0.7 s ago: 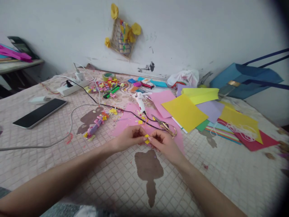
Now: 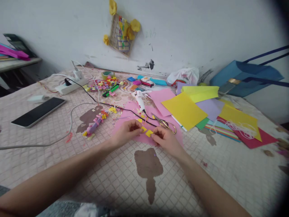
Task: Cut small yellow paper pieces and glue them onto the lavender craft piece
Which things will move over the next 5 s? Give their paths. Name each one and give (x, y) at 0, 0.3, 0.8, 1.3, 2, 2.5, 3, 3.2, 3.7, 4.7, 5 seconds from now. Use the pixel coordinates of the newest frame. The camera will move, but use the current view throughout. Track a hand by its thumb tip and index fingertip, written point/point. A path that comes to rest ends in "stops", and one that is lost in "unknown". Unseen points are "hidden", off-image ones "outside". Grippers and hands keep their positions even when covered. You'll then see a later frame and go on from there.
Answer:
left hand: (145, 131)/(143, 131) (146, 135)/(148, 135) (147, 137)/(148, 134) (148, 137)/(148, 136) (147, 135)/(144, 134) (147, 135)/(144, 132) (148, 135)/(144, 132) (148, 136)/(144, 132) (148, 137)/(145, 133) (148, 137)/(145, 141) (147, 135)/(144, 141)
right hand: (150, 134)/(153, 136) (151, 131)/(149, 137) (151, 132)/(153, 136) (151, 133)/(152, 137) (151, 132)/(151, 138) (151, 132)/(151, 138) (150, 133)/(150, 139) (150, 133)/(150, 139) (148, 136)/(150, 141) (148, 135)/(150, 141) (147, 137)/(149, 143)

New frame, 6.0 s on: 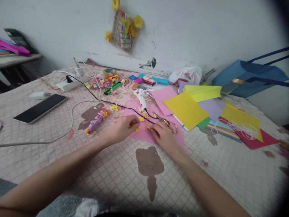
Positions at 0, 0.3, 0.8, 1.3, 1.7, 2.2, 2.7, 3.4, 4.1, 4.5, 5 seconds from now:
small folded yellow paper piece: (148, 128) (148, 131) (147, 137) (148, 133) (150, 135) (149, 134) (148, 137) (147, 132) (148, 135) (147, 137) (147, 132)
left hand: (140, 126)/(140, 127) (143, 136)/(147, 130) (142, 136)/(145, 132) (144, 137)/(148, 133) (149, 136)/(149, 136) (150, 134)/(147, 133) (151, 135)/(148, 131) (151, 135)/(146, 138) (151, 133)/(145, 137) (150, 132)/(145, 138) (147, 126)/(145, 138)
right hand: (153, 130)/(148, 131) (153, 131)/(150, 133) (151, 135)/(150, 134) (151, 132)/(153, 134) (151, 133)/(153, 136) (151, 131)/(151, 138) (150, 133)/(150, 139) (150, 132)/(151, 137) (149, 133)/(151, 140) (148, 135)/(150, 140) (150, 134)/(150, 137)

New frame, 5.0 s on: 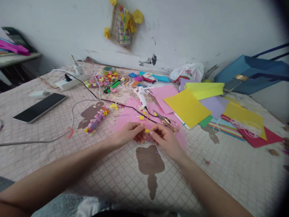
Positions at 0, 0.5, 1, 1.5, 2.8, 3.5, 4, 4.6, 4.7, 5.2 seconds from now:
gold-handled scissors: (166, 121) (166, 121) (166, 121) (166, 121) (169, 115) (170, 114) (160, 125) stops
white hot glue gun: (141, 95) (141, 95) (141, 95) (141, 95) (137, 98) (123, 102) (120, 101) (133, 90) stops
small folded yellow paper piece: (147, 131) (147, 132) (148, 134) (147, 131) (146, 126) (152, 137) (152, 140) (152, 139) stops
left hand: (147, 125)/(145, 136) (150, 130)/(146, 136) (150, 133)/(146, 137) (150, 132)/(146, 134) (147, 127)/(143, 129) (153, 137)/(148, 139) (153, 140)/(148, 140) (151, 139)/(147, 140) stops
right hand: (150, 132)/(150, 135) (152, 130)/(151, 136) (152, 129)/(152, 135) (151, 131)/(153, 135) (164, 120)/(166, 120) (169, 123)/(171, 124) (128, 109)/(131, 101) (137, 98)/(137, 94) (137, 98)/(137, 94) (144, 95)/(144, 92)

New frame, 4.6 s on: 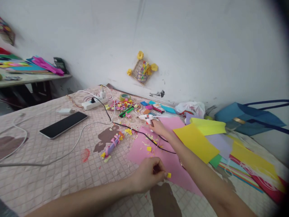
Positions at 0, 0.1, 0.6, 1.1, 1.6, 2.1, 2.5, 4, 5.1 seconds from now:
gold-handled scissors: (182, 163) (182, 163) (182, 163) (187, 156) (201, 154) (193, 156) (188, 157) (176, 165) (176, 166)
small folded yellow paper piece: (169, 175) (169, 177) (168, 174) (169, 176) (163, 142) (167, 157) (166, 155) (161, 146) (161, 146)
left hand: (169, 176)/(165, 176) (169, 176)/(165, 176) (169, 174)/(164, 174) (171, 175)/(164, 176) (163, 143)/(160, 145) (169, 158)/(165, 160) (167, 155)/(163, 158) (162, 146)/(158, 148) (162, 146)/(158, 148)
right hand: (149, 125)/(149, 122) (149, 125)/(149, 122) (157, 125)/(157, 122) (183, 159)/(189, 160) (196, 154)/(198, 162) (175, 162)/(178, 161) (172, 161)/(174, 164) (166, 168)/(172, 177) (167, 168)/(171, 177)

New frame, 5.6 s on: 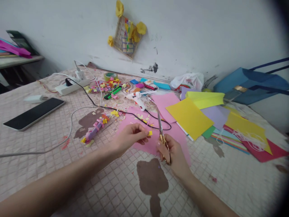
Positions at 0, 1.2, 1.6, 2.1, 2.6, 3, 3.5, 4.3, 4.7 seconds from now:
gold-handled scissors: (162, 137) (169, 133) (167, 135) (166, 136) (168, 135) (169, 134) (168, 134) stops
small folded yellow paper piece: (150, 133) (154, 141) (153, 141) (153, 140) (153, 141) (153, 143) (153, 145) (154, 141) (154, 144)
left hand: (151, 132)/(147, 135) (153, 141)/(151, 143) (153, 137)/(151, 142) (154, 142)/(152, 142) (153, 142)/(150, 143) (155, 143)/(153, 146) (156, 143)/(152, 148) (155, 144)/(151, 144) (155, 142)/(151, 145)
right hand: (154, 142)/(159, 146) (159, 140)/(161, 140) (157, 142)/(160, 141) (156, 143)/(159, 142) (156, 143)/(160, 141) (158, 142)/(162, 141) (157, 143)/(161, 142) (160, 139)/(162, 142) (157, 144)/(160, 143)

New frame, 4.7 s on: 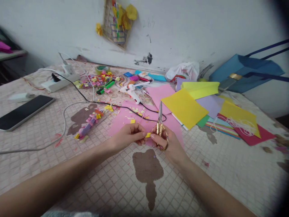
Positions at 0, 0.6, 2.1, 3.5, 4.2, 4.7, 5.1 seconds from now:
gold-handled scissors: (160, 125) (162, 125) (162, 125) (155, 140) stops
small folded yellow paper piece: (148, 135) (148, 134) (149, 136) (142, 124) stops
left hand: (149, 134)/(145, 137) (148, 133)/(145, 137) (151, 136)/(146, 139) (144, 125)/(141, 128) stops
right hand: (151, 135)/(154, 134) (152, 133)/(155, 132) (152, 132)/(156, 133) (151, 144)/(157, 153) stops

